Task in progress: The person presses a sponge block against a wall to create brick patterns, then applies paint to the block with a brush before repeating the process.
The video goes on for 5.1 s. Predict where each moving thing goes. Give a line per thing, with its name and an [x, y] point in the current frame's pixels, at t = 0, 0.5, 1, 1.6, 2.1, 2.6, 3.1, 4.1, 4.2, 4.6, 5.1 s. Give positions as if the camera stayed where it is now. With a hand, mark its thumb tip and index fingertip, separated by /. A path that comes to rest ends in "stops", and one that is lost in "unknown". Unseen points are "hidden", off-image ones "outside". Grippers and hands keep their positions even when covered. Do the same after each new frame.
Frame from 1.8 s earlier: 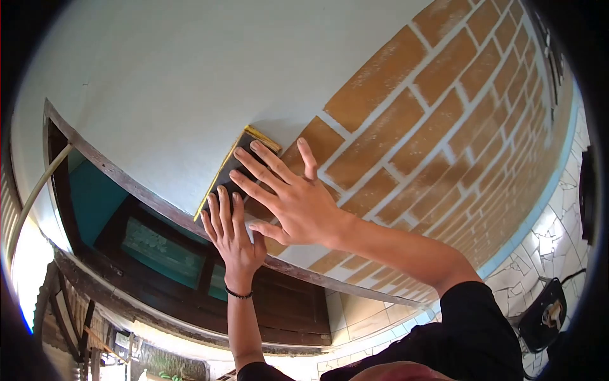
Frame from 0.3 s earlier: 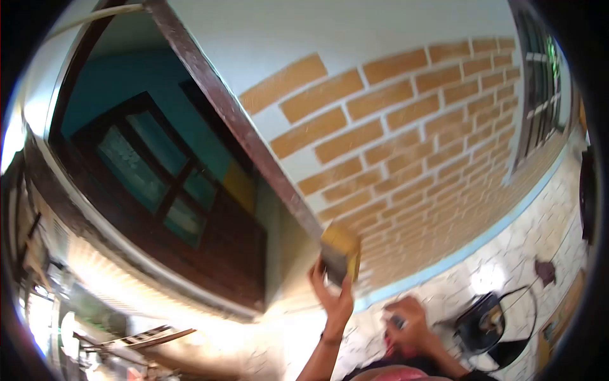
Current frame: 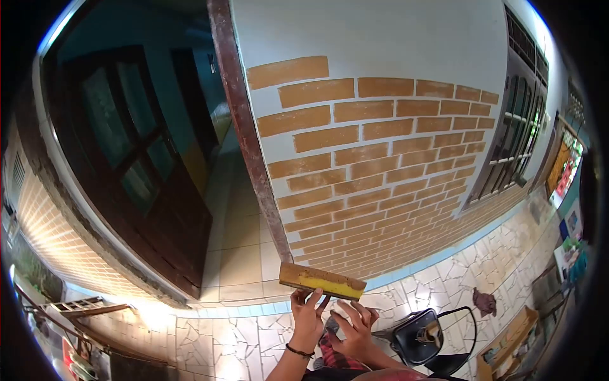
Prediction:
yellow sponge block with black backing: [322, 282] [354, 278] [383, 187] [383, 68] [362, 68] [359, 66] stops
left hand: [320, 292]/[306, 286] [354, 288]/[340, 283] [386, 215]/[376, 205] [366, 126]/[351, 100] [359, 108]/[338, 77] [361, 104]/[337, 76] [361, 104]/[339, 76] [363, 102]/[336, 73] stops
right hand: [332, 331]/[333, 316] [368, 302]/[367, 295] [410, 190]/[405, 186] [411, 82]/[405, 65] [401, 81]/[392, 67] [397, 79]/[387, 65] [397, 80]/[387, 66] [393, 78]/[381, 65] [393, 78]/[381, 65] [394, 79]/[377, 65] [391, 76]/[372, 63]

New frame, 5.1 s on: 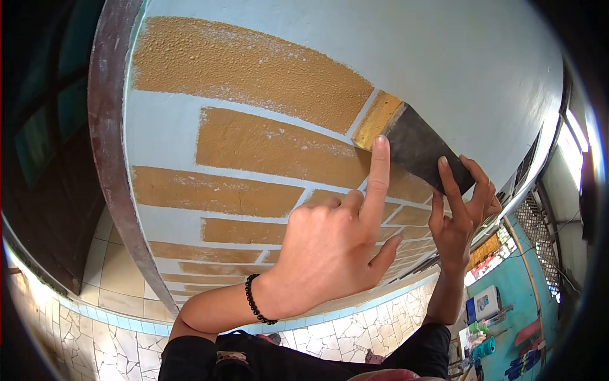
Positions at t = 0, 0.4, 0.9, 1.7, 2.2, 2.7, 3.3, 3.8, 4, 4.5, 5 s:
yellow sponge block with black backing: [413, 143] [406, 137] [392, 126] [391, 119] [434, 161] [437, 160] [426, 153] [413, 147] [409, 145] [406, 145] [401, 146]
left hand: [382, 240]/[370, 139] [445, 254]/[482, 191] [465, 177]/[480, 158] [430, 175]/[447, 172] [425, 174]/[451, 171] [411, 171]/[445, 167] [413, 166]/[431, 169] [419, 170]/[431, 169] [418, 168]/[427, 166] [414, 169]/[419, 167] [385, 162]/[396, 157]
right hand: [441, 190]/[440, 160] [438, 191]/[440, 164] [441, 196]/[444, 185] [439, 189]/[441, 172] [445, 202]/[472, 179] [443, 197]/[465, 178] [433, 187]/[459, 175] [434, 186]/[446, 177] [430, 181]/[441, 173] [426, 181]/[440, 170] [424, 189]/[438, 171]

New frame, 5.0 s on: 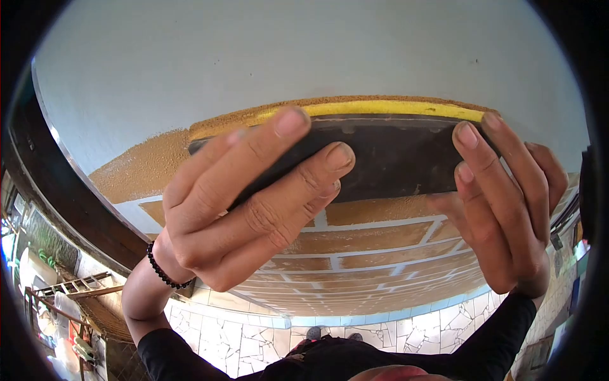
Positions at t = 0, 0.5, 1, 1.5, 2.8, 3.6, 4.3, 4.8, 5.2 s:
yellow sponge block with black backing: [347, 149] [335, 146] [340, 147] [344, 146] [343, 142] [347, 144] [351, 147] [342, 142] [338, 137]
left hand: [304, 197]/[306, 188] [291, 191]/[314, 184] [299, 194]/[312, 183] [296, 191]/[307, 179] [304, 193]/[311, 178] [296, 197]/[309, 182] [295, 195]/[310, 186] [301, 185]/[296, 176] [305, 188]/[295, 179]
right hand: [461, 197]/[458, 174] [456, 188]/[432, 165] [454, 191]/[446, 169] [454, 193]/[443, 170] [460, 182]/[441, 171] [461, 181]/[436, 171] [459, 179]/[441, 171] [455, 178]/[432, 166] [457, 175]/[427, 160]

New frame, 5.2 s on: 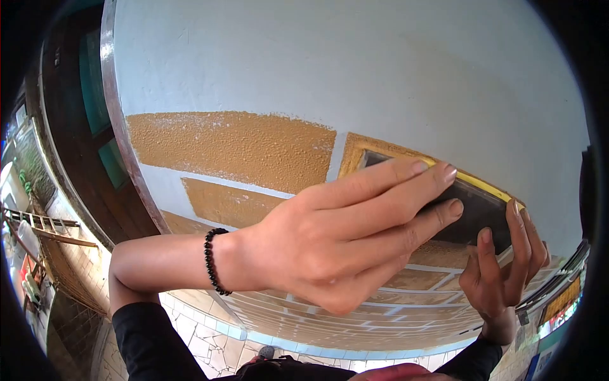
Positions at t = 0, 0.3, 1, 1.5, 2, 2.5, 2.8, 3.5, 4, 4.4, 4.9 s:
yellow sponge block with black backing: [433, 192] [436, 191] [442, 205] [450, 213] [470, 222] [470, 347] outside outside outside [442, 363] [435, 273]
left hand: [409, 226]/[408, 217] [401, 227]/[415, 213] [410, 234]/[424, 225] [392, 231]/[438, 226] [383, 234]/[456, 224] [376, 341]/[474, 366] outside outside outside outside [338, 376]/[347, 355]
right hand: [487, 240]/[485, 227] [490, 240]/[488, 228] [489, 246]/[490, 236] [484, 252]/[494, 239] [491, 256]/[501, 243] [487, 354]/[496, 356] outside outside outside outside [487, 311]/[491, 317]

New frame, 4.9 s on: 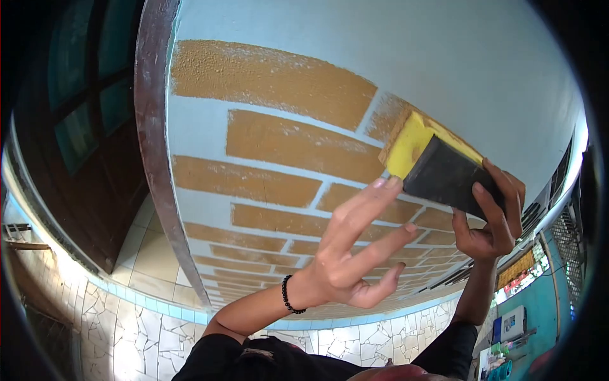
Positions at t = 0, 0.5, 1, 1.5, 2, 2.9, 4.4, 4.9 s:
yellow sponge block with black backing: [440, 167] [425, 147] [423, 144] [420, 143] [424, 142] [440, 152] [432, 146] [440, 149]
left hand: [394, 265]/[407, 229] [381, 248]/[397, 212] [385, 244]/[395, 212] [385, 243]/[396, 210] [391, 228]/[403, 209] [423, 165]/[445, 153] [409, 153]/[432, 154] [409, 154]/[441, 153]
right hand: [467, 204]/[477, 184] [452, 191]/[456, 163] [451, 188]/[452, 160] [448, 186]/[448, 158] [447, 184]/[450, 156] [464, 196]/[481, 182] [451, 184]/[469, 170] [452, 180]/[461, 163]

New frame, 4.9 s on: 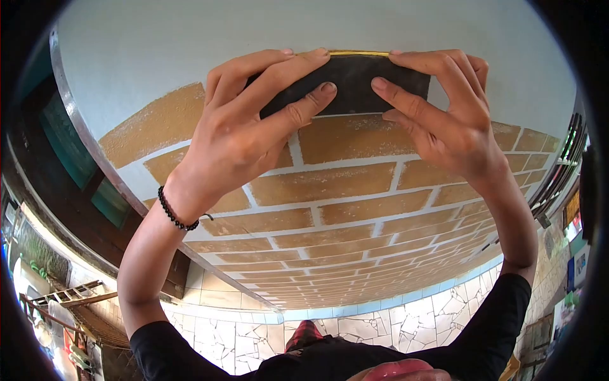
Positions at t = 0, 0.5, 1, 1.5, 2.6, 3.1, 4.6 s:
yellow sponge block with black backing: [335, 84] [342, 85] [337, 88] [338, 115] [347, 89] [320, 88] [327, 92]
left hand: [294, 116]/[328, 91] [295, 123]/[331, 97] [280, 118]/[321, 97] [285, 130]/[325, 98] [285, 129]/[321, 101] [280, 116]/[312, 100] [286, 120]/[319, 94]
right hand: [400, 115]/[382, 84] [399, 114]/[381, 88] [405, 116]/[378, 86] [409, 123]/[380, 92] [405, 118]/[382, 92] [410, 111]/[382, 85] [411, 108]/[388, 81]

